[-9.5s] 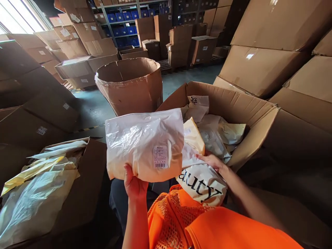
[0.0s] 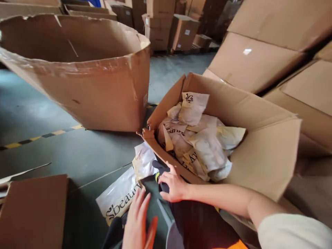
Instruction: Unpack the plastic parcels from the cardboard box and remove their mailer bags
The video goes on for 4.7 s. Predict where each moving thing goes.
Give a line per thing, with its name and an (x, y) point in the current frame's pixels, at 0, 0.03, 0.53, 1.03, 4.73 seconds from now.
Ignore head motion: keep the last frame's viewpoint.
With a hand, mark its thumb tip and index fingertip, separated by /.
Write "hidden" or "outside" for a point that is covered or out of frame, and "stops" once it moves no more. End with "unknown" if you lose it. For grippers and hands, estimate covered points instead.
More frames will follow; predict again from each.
open cardboard box of parcels: (218, 135) (218, 135) (228, 133) (236, 135) outside
white plastic parcel with barcode label: (209, 145) (209, 145) (209, 145) (199, 142) (252, 186)
left hand: (161, 206)/(162, 186) (161, 206)/(162, 186) (188, 171)/(187, 168) (188, 168)/(187, 166) (265, 217)/(224, 172)
right hand: (161, 192)/(159, 183) (161, 191)/(159, 184) (216, 153)/(219, 151) (209, 147)/(209, 147) outside

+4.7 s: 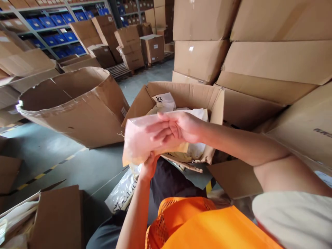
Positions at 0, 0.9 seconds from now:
left hand: (153, 150)/(155, 139) (134, 163)/(142, 150)
right hand: (156, 114)/(147, 126) (206, 110)/(202, 109)

